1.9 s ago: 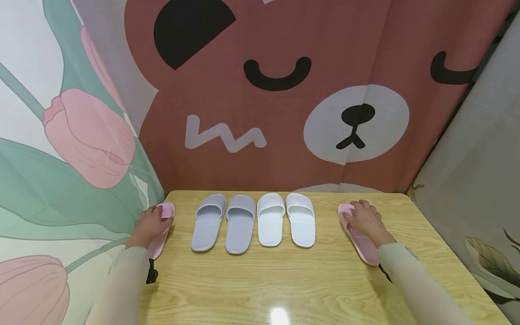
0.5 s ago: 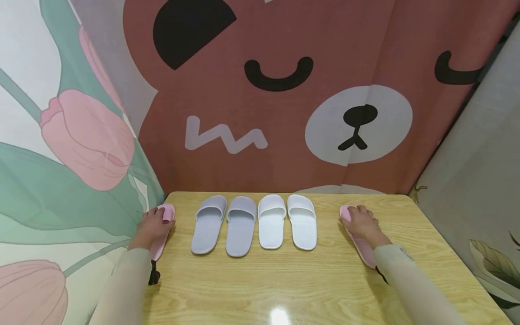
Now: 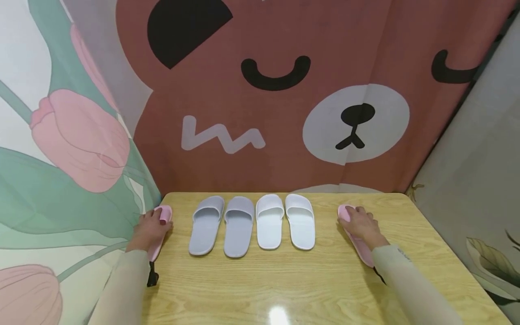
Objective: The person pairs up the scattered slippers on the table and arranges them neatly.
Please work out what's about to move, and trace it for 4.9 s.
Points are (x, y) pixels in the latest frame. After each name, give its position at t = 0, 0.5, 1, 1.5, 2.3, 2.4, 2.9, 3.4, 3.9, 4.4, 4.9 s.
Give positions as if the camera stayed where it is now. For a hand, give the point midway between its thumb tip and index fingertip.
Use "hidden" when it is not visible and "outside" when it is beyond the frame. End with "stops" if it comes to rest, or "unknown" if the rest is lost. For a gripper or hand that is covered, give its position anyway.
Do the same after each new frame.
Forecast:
pink slipper: (158, 233) (159, 232) (158, 232) (159, 233) (160, 232) (161, 232) (163, 230) (166, 228) (170, 226) stops
left hand: (167, 217) (167, 215) (167, 216) (166, 216) (168, 214) (168, 214) (173, 212) (175, 209) (180, 207) stops
right hand: (346, 212) (347, 213) (347, 214) (347, 213) (348, 212) (349, 212) (352, 211) (352, 210) (354, 210) (356, 208) (358, 206)

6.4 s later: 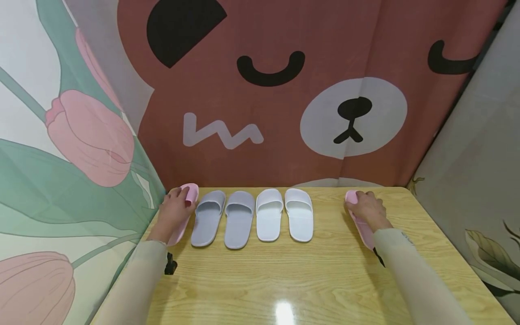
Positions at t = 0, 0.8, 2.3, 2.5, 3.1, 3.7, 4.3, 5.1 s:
pink slipper: (181, 215) (189, 212) (205, 211) (208, 211) (214, 211) (218, 211) (227, 211) (240, 210)
left hand: (193, 195) (202, 193) (219, 192) (222, 192) (228, 192) (233, 192) unknown

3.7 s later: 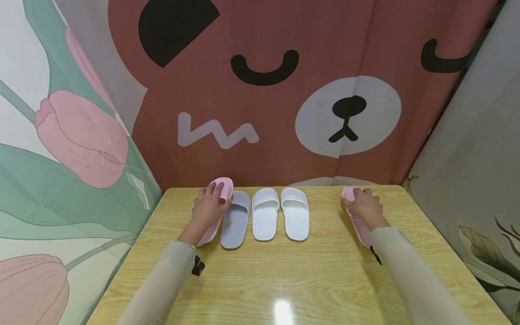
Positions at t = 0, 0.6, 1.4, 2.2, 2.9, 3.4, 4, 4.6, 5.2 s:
pink slipper: (214, 211) (223, 211) (236, 210) (249, 208) (265, 207) (274, 205) (285, 206) (296, 208) (307, 211)

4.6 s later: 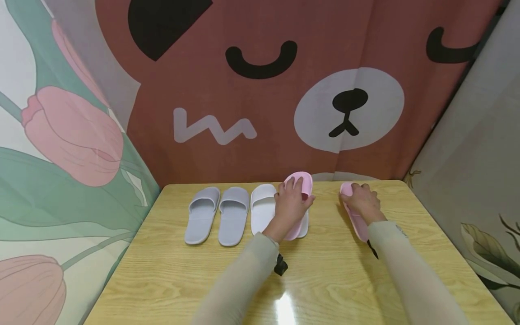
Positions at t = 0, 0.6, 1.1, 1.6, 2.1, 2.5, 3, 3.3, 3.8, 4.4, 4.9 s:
pink slipper: (295, 206) (305, 209) (312, 210) (316, 212) (321, 214) (324, 214) (325, 217) (326, 219) stops
left hand: (310, 187) (320, 190) (327, 192) (332, 196) (336, 197) (340, 197) (341, 200) (342, 202) stops

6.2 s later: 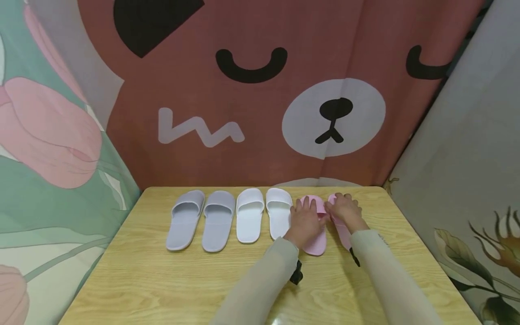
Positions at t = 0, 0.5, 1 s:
left hand: (323, 208) (316, 209) (309, 209)

